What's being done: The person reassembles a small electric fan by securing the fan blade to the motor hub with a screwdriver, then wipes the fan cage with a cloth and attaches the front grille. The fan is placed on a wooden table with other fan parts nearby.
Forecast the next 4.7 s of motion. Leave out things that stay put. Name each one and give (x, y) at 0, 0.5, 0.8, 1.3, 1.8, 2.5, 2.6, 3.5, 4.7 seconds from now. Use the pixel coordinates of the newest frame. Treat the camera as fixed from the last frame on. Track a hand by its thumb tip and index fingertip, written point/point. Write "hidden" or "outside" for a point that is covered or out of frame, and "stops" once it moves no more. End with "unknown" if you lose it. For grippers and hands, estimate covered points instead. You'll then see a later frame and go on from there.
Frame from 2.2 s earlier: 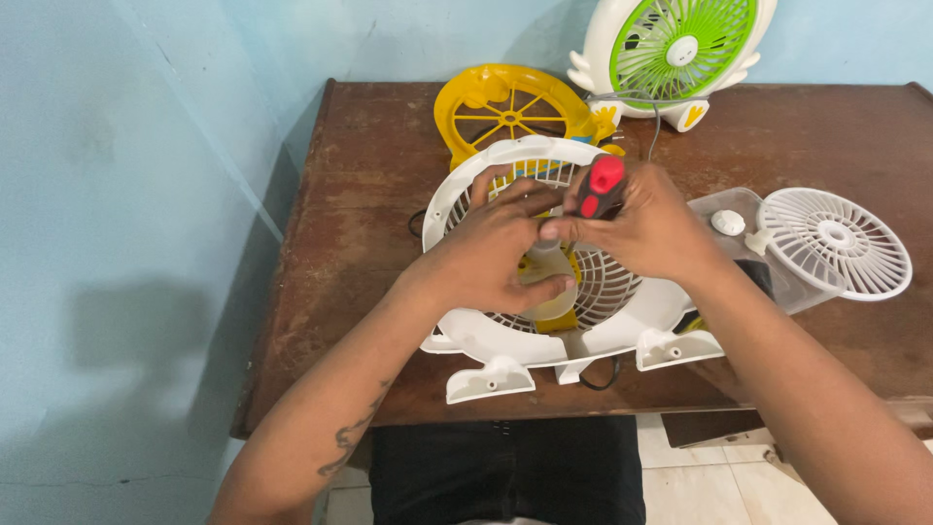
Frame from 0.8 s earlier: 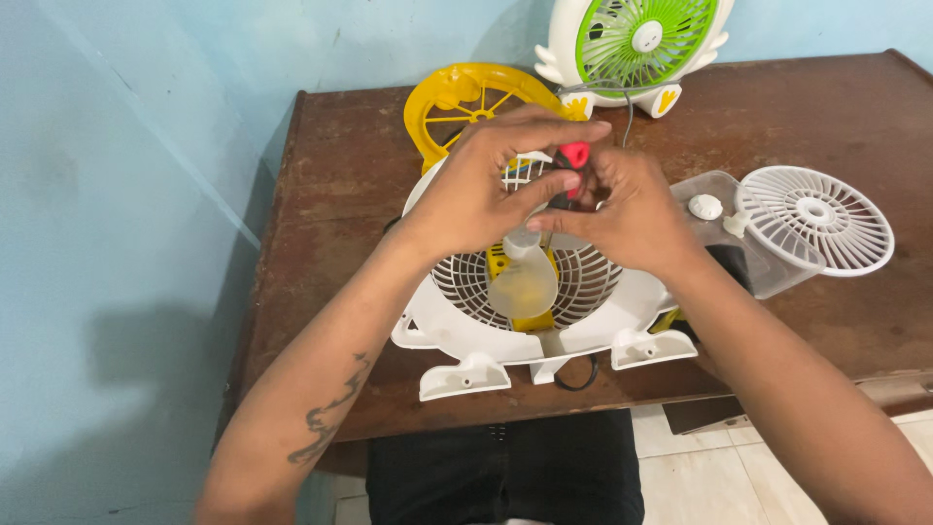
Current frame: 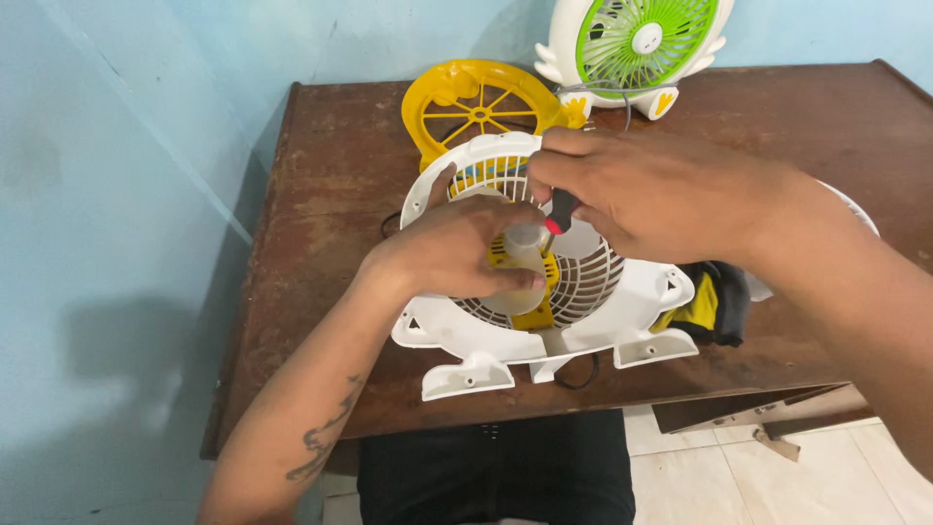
left hand: (533, 287)/(541, 219) (524, 288)/(540, 221) (530, 291)/(539, 225) (507, 297)/(540, 226) (505, 297)/(538, 222) (509, 300)/(540, 221) (508, 298)/(537, 221) stops
right hand: (576, 233)/(549, 203) (540, 230)/(536, 185) (558, 232)/(540, 200) (585, 239)/(546, 220) (540, 202)/(583, 189) (558, 214)/(560, 186) (568, 233)/(540, 210) (577, 224)/(551, 205) (557, 217)/(561, 193)

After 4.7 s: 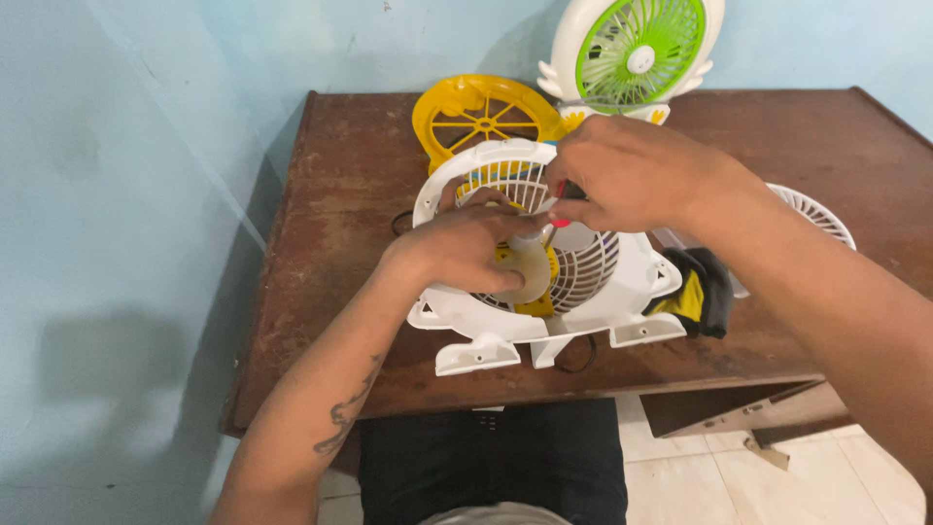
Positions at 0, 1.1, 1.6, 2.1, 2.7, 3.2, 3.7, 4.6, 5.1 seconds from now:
red and black screwdriver: (567, 204) (569, 194) (568, 190) (579, 194) (571, 212) (561, 197) (557, 193) (578, 182) (571, 192)
left hand: (513, 291)/(545, 220) (563, 247)/(562, 208) (565, 234)/(567, 216) (572, 240)/(558, 213) (579, 246)/(584, 221) (587, 230)/(570, 163) (564, 228)/(555, 158) (568, 218)/(562, 160) (584, 230)/(550, 136)
right hand: (565, 217)/(568, 195) (564, 218)/(561, 195) (554, 198)/(588, 181) (581, 218)/(563, 189) (567, 195)/(608, 185) (583, 216)/(543, 188) (561, 218)/(563, 192) (568, 202)/(571, 183) (582, 213)/(552, 188)

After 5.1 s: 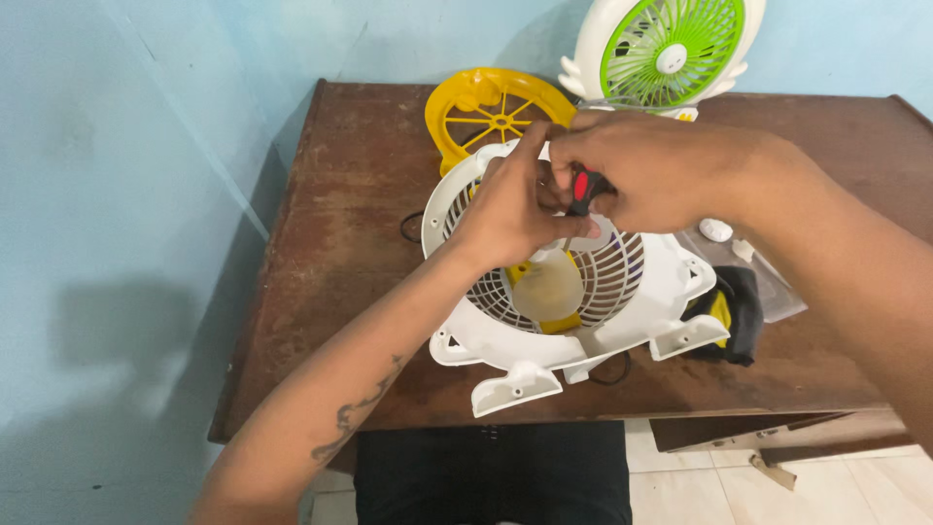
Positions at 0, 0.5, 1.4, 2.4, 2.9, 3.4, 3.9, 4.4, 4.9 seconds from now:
white fan cage with blade and yellow motor: (545, 265) (547, 255) (560, 191) (624, 205) (610, 194) (590, 204) (586, 189) (586, 193) (593, 185)
red and black screwdriver: (582, 194) (580, 210) (642, 226) (663, 274) (654, 287) (635, 263) (615, 245) (623, 263) (625, 255)
left hand: (593, 235)/(562, 134) (586, 230)/(604, 166) (482, 119)/(461, 99) (528, 248)/(576, 191) (618, 257)/(633, 168) (554, 228)/(605, 172) (564, 212)/(596, 169) (553, 234)/(607, 154) (501, 239)/(506, 123)
right hand: (592, 217)/(562, 189) (574, 199)/(618, 196) (631, 242)/(633, 205) (650, 279)/(669, 251) (641, 290)/(654, 257) (645, 290)/(646, 248) (610, 259)/(623, 253) (620, 277)/(624, 249) (611, 264)/(621, 238)

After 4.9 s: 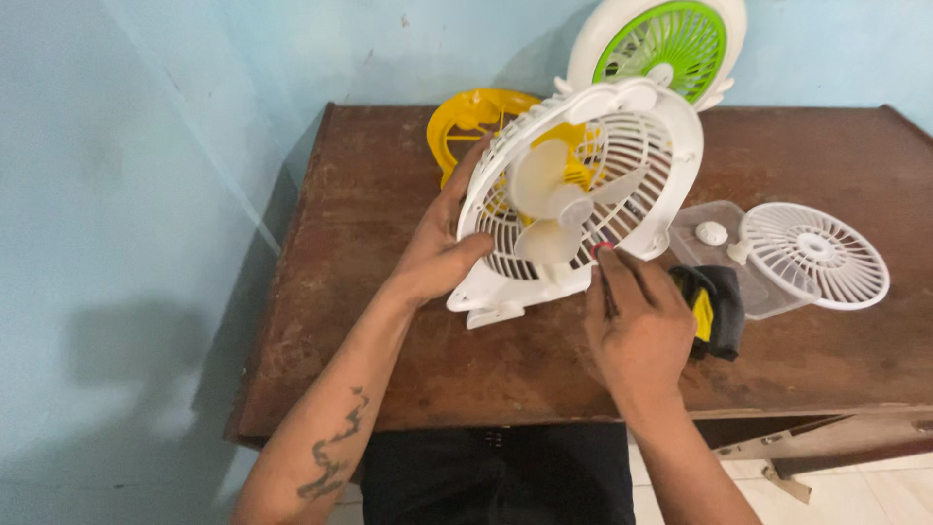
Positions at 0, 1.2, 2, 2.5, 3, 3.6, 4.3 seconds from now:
white fan cage with blade and yellow motor: (574, 198) (492, 275) (494, 282) (494, 276) (502, 276) (506, 267) (515, 265)
red and black screwdriver: (606, 265) (520, 235) (525, 229) (522, 237) (522, 212) (533, 210) (556, 202)
left hand: (488, 252)/(490, 141) (455, 253)/(474, 187) (532, 275)/(528, 220) (533, 276)/(516, 191) (528, 253)/(514, 198) (546, 251)/(513, 180) (556, 245)/(534, 188)
right hand: (594, 274)/(601, 248) (525, 256)/(506, 233) (535, 251)/(530, 228) (525, 264)/(509, 240) (526, 246)/(519, 219) (547, 235)/(510, 221) (568, 227)/(546, 215)

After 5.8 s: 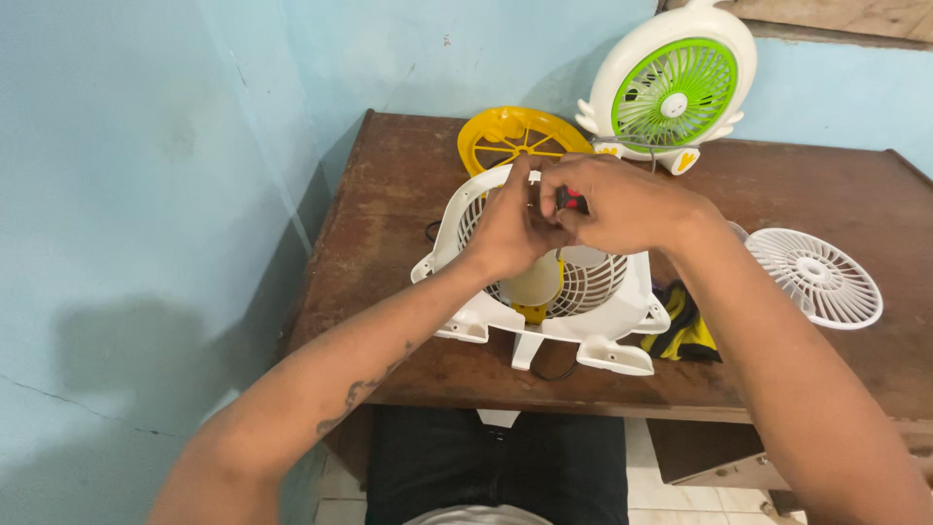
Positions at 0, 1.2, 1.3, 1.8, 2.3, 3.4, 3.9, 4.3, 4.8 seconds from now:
red and black screwdriver: (566, 203) (574, 198) (574, 194) (607, 189) (547, 198) (532, 200) (528, 200) (523, 208) (536, 206)
left hand: (579, 237)/(554, 168) (582, 243)/(549, 184) (580, 243)/(551, 184) (539, 236)/(544, 185) (515, 306)/(517, 235) (491, 259)/(509, 201) (495, 261)/(509, 214) (499, 261)/(507, 214) (488, 254)/(504, 217)
right hand: (561, 224)/(553, 210) (572, 223)/(561, 187) (568, 225)/(563, 196) (591, 190)/(616, 149) (540, 221)/(542, 181) (540, 212)/(538, 198) (562, 219)/(531, 193) (526, 219)/(536, 194) (555, 225)/(536, 198)

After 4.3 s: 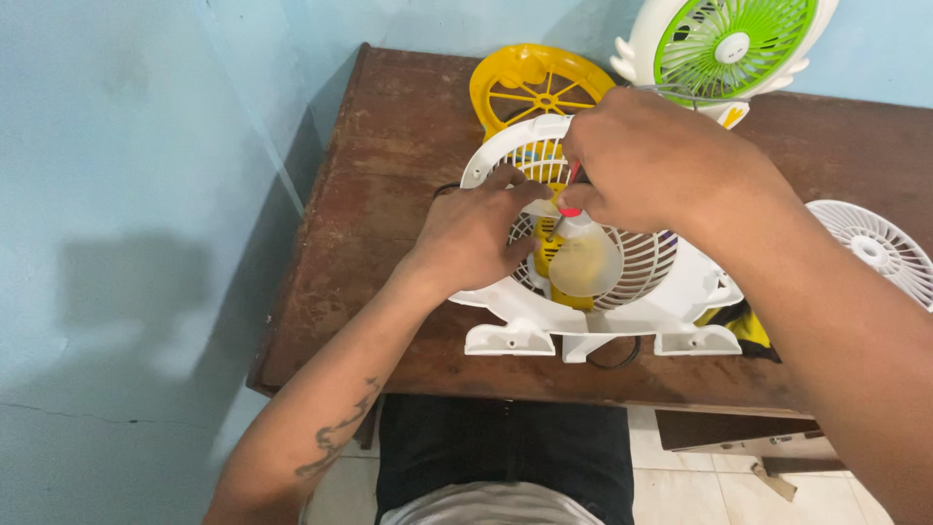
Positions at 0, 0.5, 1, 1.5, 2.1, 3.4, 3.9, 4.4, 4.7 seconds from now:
white fan cage with blade and yellow motor: (580, 236) (580, 237) (587, 238) (588, 238) (586, 238) (548, 216) (548, 216) (542, 221) (539, 223)
red and black screwdriver: (574, 194) (589, 192) (584, 207) (596, 199) (583, 194) hidden (624, 349) stops
purple toothbrush: hidden hidden hidden hidden hidden (686, 237) (672, 236) (766, 157) (628, 308)
left hand: (530, 247)/(542, 192) (516, 238)/(538, 195) (516, 232)/(540, 177) (537, 242)/(546, 180) (535, 244)/(544, 179) (699, 440)/(741, 412) (660, 416)/(675, 404) (577, 342)/(548, 292) (579, 355)/(532, 301)
right hand: (571, 203)/(585, 172) (605, 212)/(584, 177) (583, 204)/(623, 181) (590, 223)/(573, 184) (563, 201)/(578, 156) (655, 299)/(678, 275) (685, 249)/(694, 250) (813, 218)/(823, 211) (684, 311)/(691, 308)

